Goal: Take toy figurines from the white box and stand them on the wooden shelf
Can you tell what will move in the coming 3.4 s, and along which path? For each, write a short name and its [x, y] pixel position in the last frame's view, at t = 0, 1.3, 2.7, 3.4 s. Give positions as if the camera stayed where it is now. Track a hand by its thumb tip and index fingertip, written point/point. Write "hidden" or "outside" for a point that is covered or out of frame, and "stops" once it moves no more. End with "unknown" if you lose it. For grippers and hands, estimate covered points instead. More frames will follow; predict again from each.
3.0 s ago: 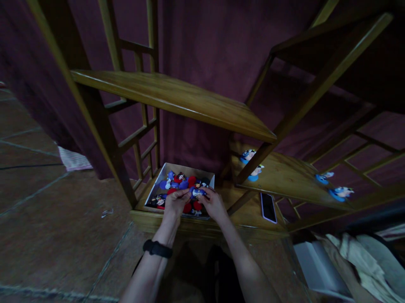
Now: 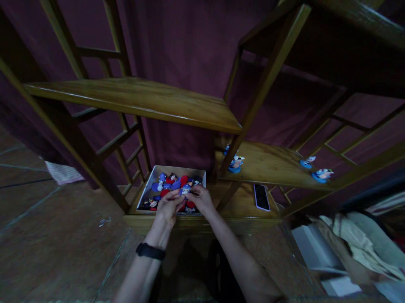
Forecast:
purple and white figurine: [185, 191] [189, 191] [187, 191] [201, 218]
left hand: [185, 197]/[181, 192] [188, 196]/[186, 193] [184, 194]/[183, 191] [201, 226]/[200, 219]
right hand: [186, 195]/[187, 192] [193, 190]/[191, 193] [193, 191]/[192, 192] [205, 222]/[204, 221]

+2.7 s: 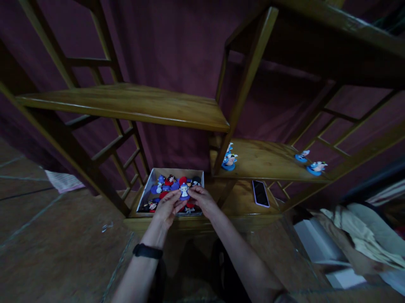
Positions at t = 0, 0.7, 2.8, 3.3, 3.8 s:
purple and white figurine: [184, 192] [198, 217] [207, 243] [205, 243] [203, 246]
left hand: [182, 194]/[181, 192] [198, 225]/[198, 218] [211, 253]/[209, 243] [211, 255]/[208, 244] [210, 256]/[206, 247]
right hand: [189, 192]/[189, 193] [202, 221]/[202, 220] [213, 254]/[208, 245] [211, 252]/[208, 246] unknown

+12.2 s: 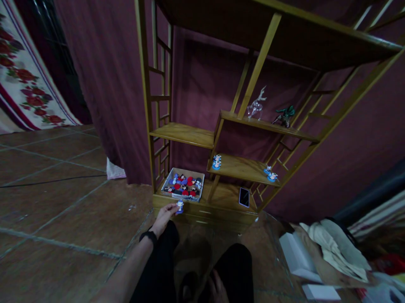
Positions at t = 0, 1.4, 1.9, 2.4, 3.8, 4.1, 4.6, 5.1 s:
right hand: [214, 292]/[205, 277] [186, 206]/[185, 204] [184, 205]/[183, 203] [184, 205]/[183, 204] [184, 205]/[184, 205] [183, 205]/[183, 206] [185, 205]/[184, 206] [187, 206]/[187, 205]

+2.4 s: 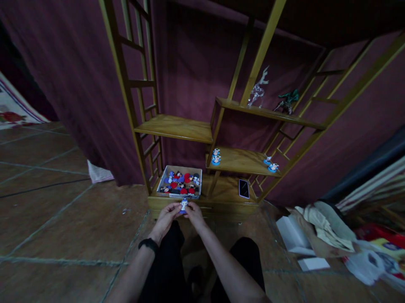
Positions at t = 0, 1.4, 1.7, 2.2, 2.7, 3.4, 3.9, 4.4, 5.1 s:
left hand: [181, 208]/[182, 205] [184, 209]/[183, 205] [184, 209]/[182, 206] [182, 209]/[182, 206] [183, 209]/[183, 208] [187, 212]/[187, 206] [189, 213]/[189, 208] [189, 215]/[188, 208] [186, 217]/[189, 209]
right hand: [184, 207]/[183, 206] [184, 206]/[184, 207] [183, 207]/[184, 208] [186, 207]/[185, 208] [188, 208]/[187, 207] [189, 208]/[189, 207] [191, 209]/[192, 209] [190, 209]/[191, 209] [186, 209]/[186, 207]

